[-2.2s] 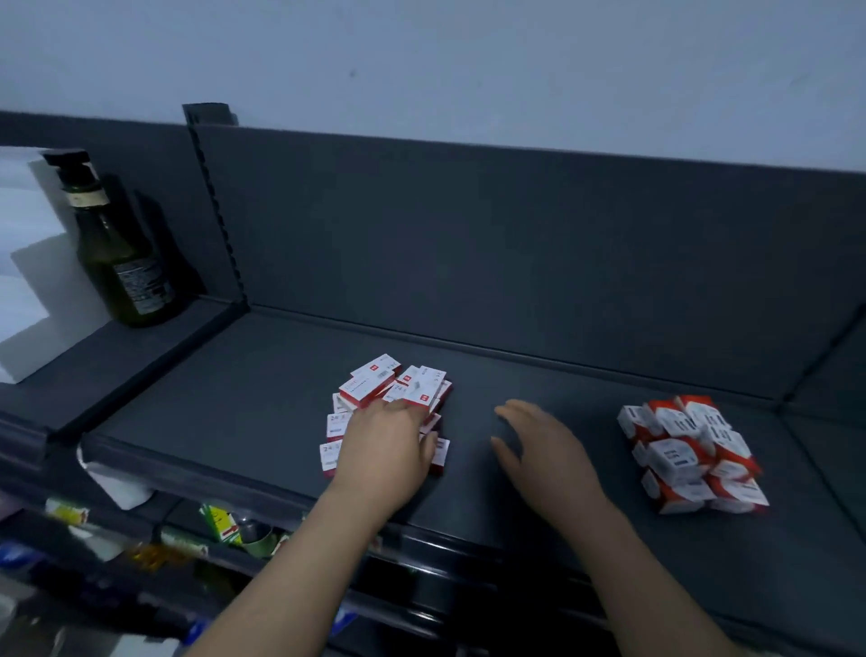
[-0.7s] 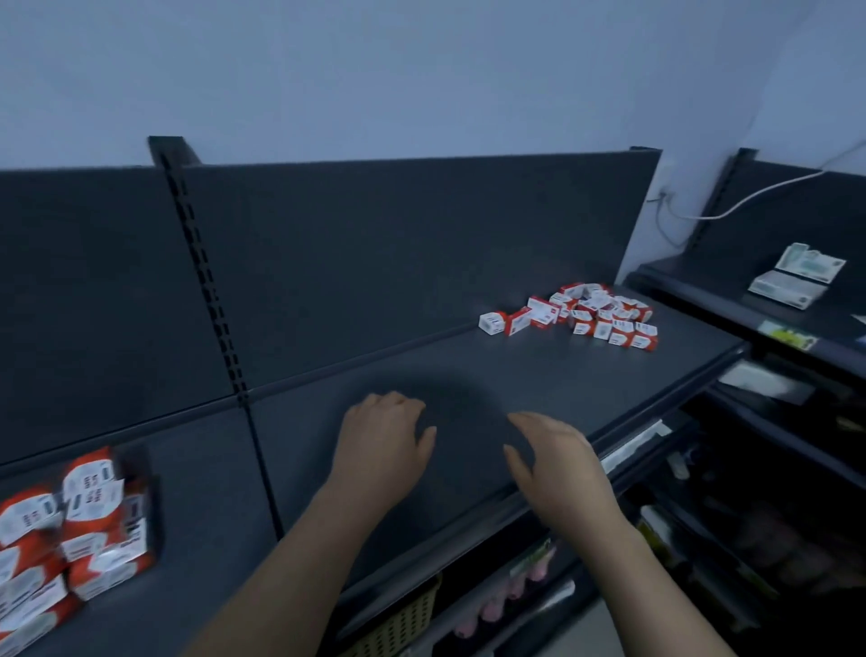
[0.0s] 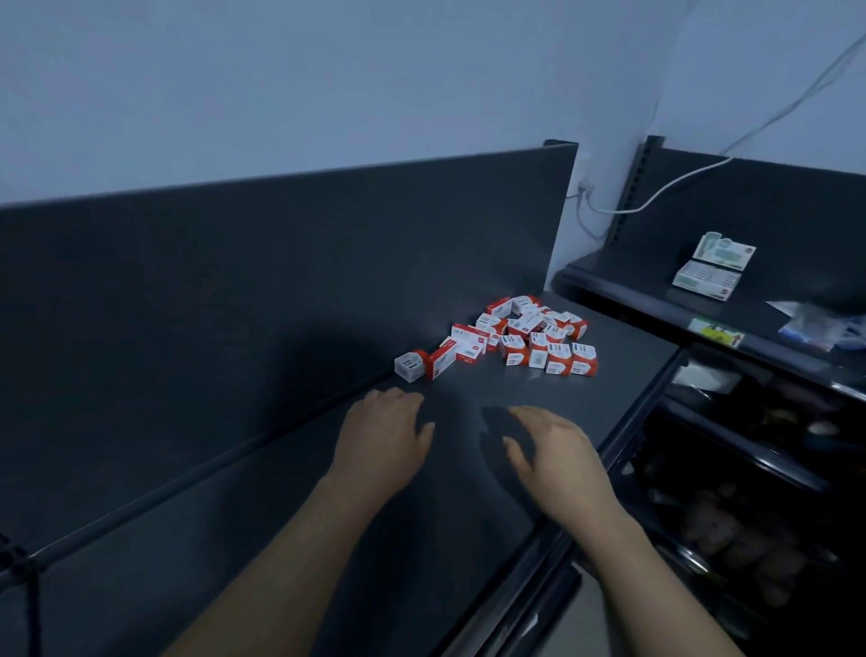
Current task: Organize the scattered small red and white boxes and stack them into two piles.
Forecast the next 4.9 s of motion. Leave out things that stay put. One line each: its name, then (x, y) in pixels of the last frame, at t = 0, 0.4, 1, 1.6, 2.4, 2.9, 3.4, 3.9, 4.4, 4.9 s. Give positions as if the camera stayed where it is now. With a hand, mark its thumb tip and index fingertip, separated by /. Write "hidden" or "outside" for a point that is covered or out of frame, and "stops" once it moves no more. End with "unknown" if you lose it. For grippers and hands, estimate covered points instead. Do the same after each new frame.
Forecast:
flat red and white staple box: (441, 358) (441, 358) (446, 355) (426, 372) outside hidden hidden hidden hidden hidden
flat red and white staple box: (470, 336) (470, 336) (471, 333) (455, 331) (233, 530) outside hidden hidden hidden hidden
left hand: (434, 415)/(419, 401) (443, 369)/(435, 358) (439, 352)/(437, 336) (407, 371)/(422, 350) outside/(75, 649) unknown
right hand: (507, 437)/(502, 408) (514, 374)/(508, 349) (486, 339)/(485, 337) (473, 325)/(462, 313) (273, 536)/(214, 511) outside unknown

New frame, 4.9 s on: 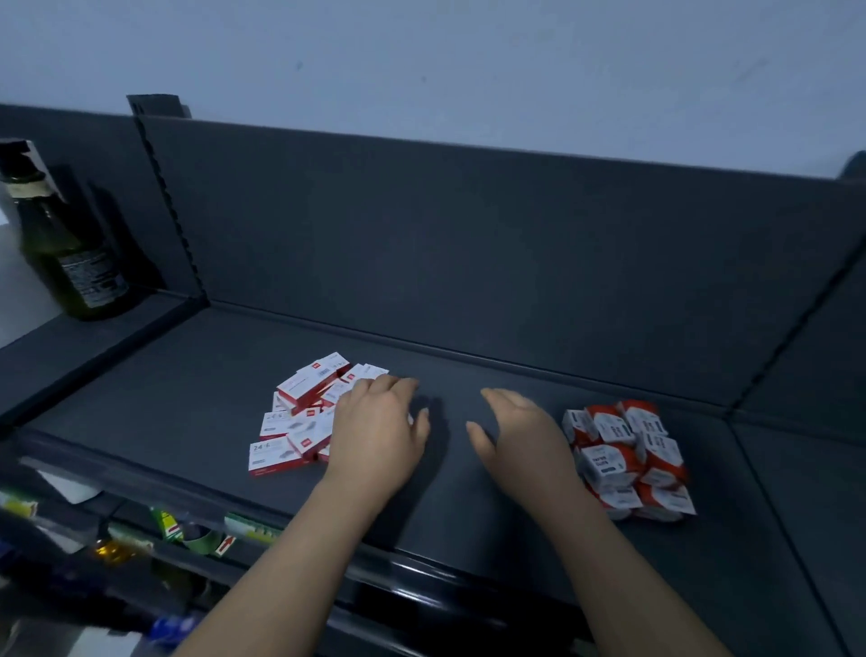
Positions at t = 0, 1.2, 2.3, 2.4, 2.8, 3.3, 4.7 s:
orange-red and white paper clip box: hidden outside outside outside outside outside (676, 538)
orange-red and white paper clip box: outside outside outside outside outside outside (784, 492)
left hand: (423, 402)/(415, 376) outside outside outside outside outside (704, 559)/(653, 502)
right hand: (473, 424)/(486, 389) outside outside outside outside outside (805, 516)/(783, 450)

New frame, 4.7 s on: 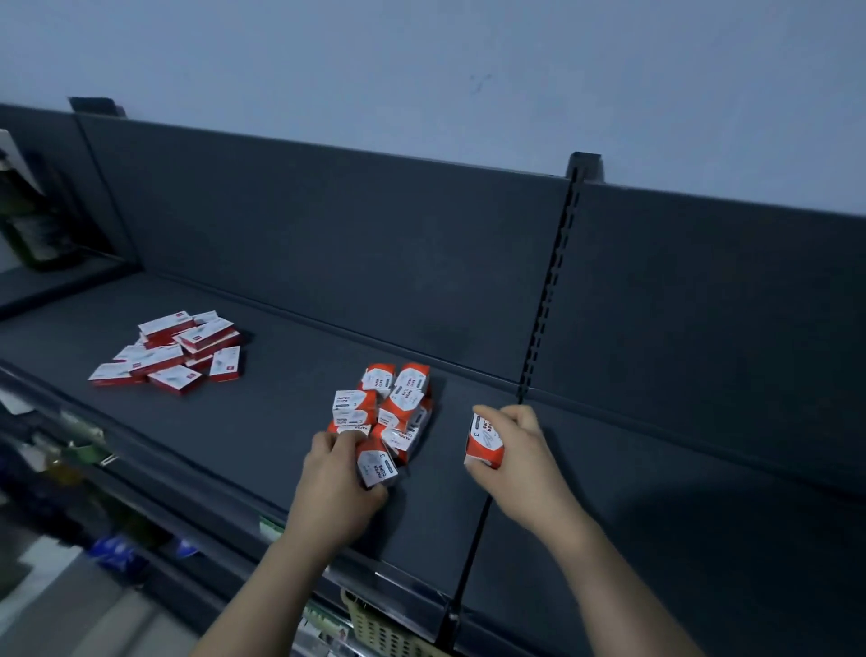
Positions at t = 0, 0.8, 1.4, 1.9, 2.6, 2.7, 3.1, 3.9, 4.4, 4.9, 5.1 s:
orange-red and white paper clip box: (376, 463) (364, 431) (357, 439) (357, 439) (357, 439) (357, 439) (357, 439) (357, 439) (357, 439) (357, 439) hidden
orange-red and white paper clip box: (486, 440) (439, 425) stops
orange-red and white paper clip box: outside outside outside outside outside outside outside outside (836, 601) (516, 481) (407, 419)
orange-red and white paper clip box: outside outside outside outside outside outside outside outside outside (634, 504) (529, 454)
left hand: (386, 479)/(366, 432) (377, 418)/(362, 385) (506, 459)/(505, 441) (800, 594)/(814, 567) outside outside outside outside outside/(833, 538) (537, 503)/(512, 441) (421, 438)/(406, 379)
right hand: (469, 452)/(476, 401) (437, 425)/(447, 392) (578, 483)/(597, 439) outside outside outside outside outside outside (613, 529)/(621, 474) (514, 472)/(522, 423)

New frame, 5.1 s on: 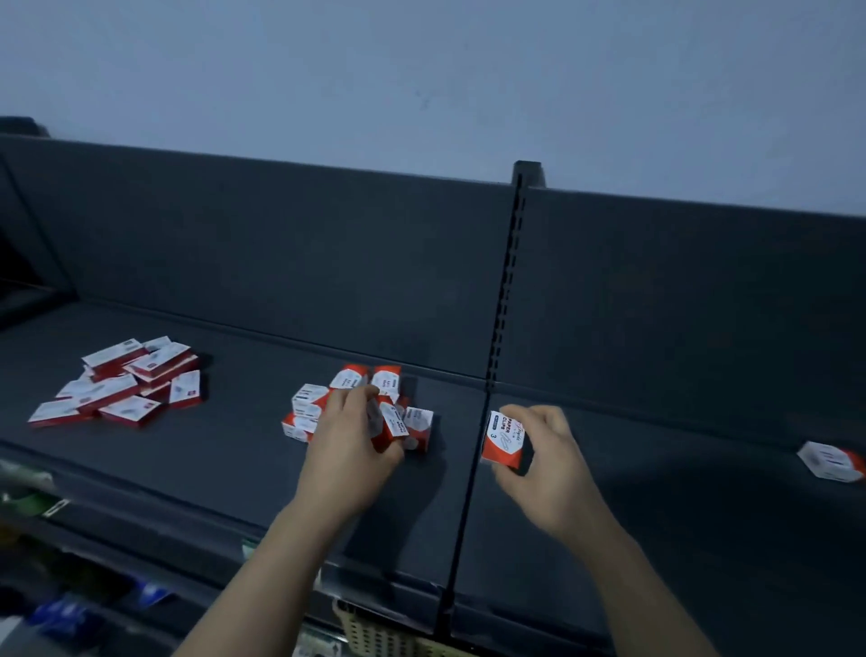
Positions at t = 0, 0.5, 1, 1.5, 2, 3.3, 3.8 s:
orange-red and white paper clip box: (386, 421) (348, 418) (337, 406) (334, 410) hidden hidden hidden
orange-red and white paper clip box: (503, 439) (426, 409) (405, 413) stops
left hand: (401, 438)/(380, 384) (347, 429)/(356, 379) (345, 411)/(348, 387) (440, 434)/(441, 409) (702, 495)/(700, 454) outside outside
right hand: (491, 459)/(494, 412) (416, 420)/(425, 378) (393, 423)/(406, 383) (498, 452)/(521, 407) (792, 574)/(820, 527) outside outside

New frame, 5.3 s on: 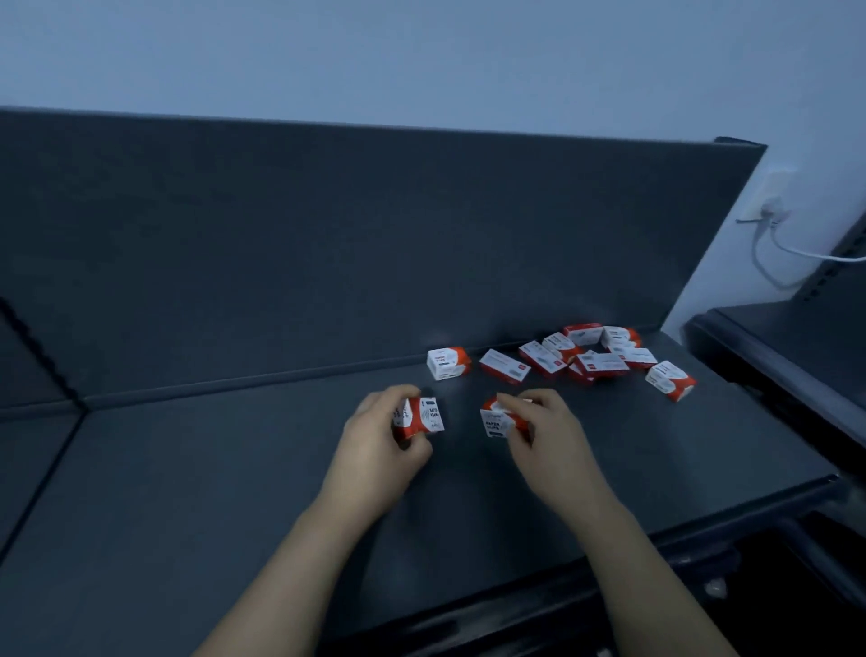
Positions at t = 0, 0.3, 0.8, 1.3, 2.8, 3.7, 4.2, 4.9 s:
orange-red and white paper clip box: (421, 416) (309, 482) outside outside hidden hidden hidden hidden
orange-red and white paper clip box: (502, 419) (396, 473) (95, 490) outside hidden hidden hidden hidden
flat red and white staple box: (505, 366) (505, 366) (505, 366) (505, 366) (505, 366) (505, 366) (520, 372) (483, 400)
flat red and white staple box: (602, 363) (602, 363) (602, 363) (602, 363) (602, 363) (602, 363) (602, 363) (552, 386)
left hand: (418, 438)/(426, 395) (308, 516)/(311, 470) outside outside (193, 458)/(219, 422) (506, 382)/(504, 363) (517, 369)/(522, 356) (486, 402)/(481, 380)
right hand: (512, 422)/(495, 390) (409, 492)/(384, 441) (115, 512)/(87, 475) outside (330, 498)/(347, 445) (602, 424)/(603, 394) (613, 386)/(613, 352) (549, 397)/(549, 365)

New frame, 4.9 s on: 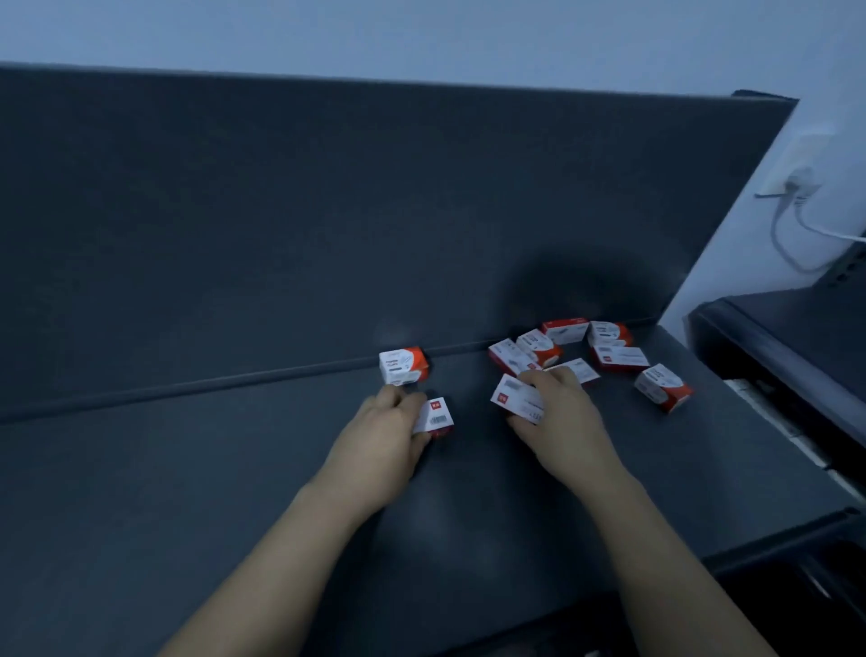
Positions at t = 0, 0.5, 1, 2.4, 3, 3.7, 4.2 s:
flat red and white staple box: (432, 417) (152, 521) outside outside hidden hidden hidden
flat red and white staple box: (518, 398) (256, 470) outside outside outside outside hidden
left hand: (433, 421)/(432, 392) (129, 536)/(132, 507) outside outside outside outside outside
right hand: (512, 412)/(515, 373) (250, 491)/(247, 461) outside outside outside outside outside

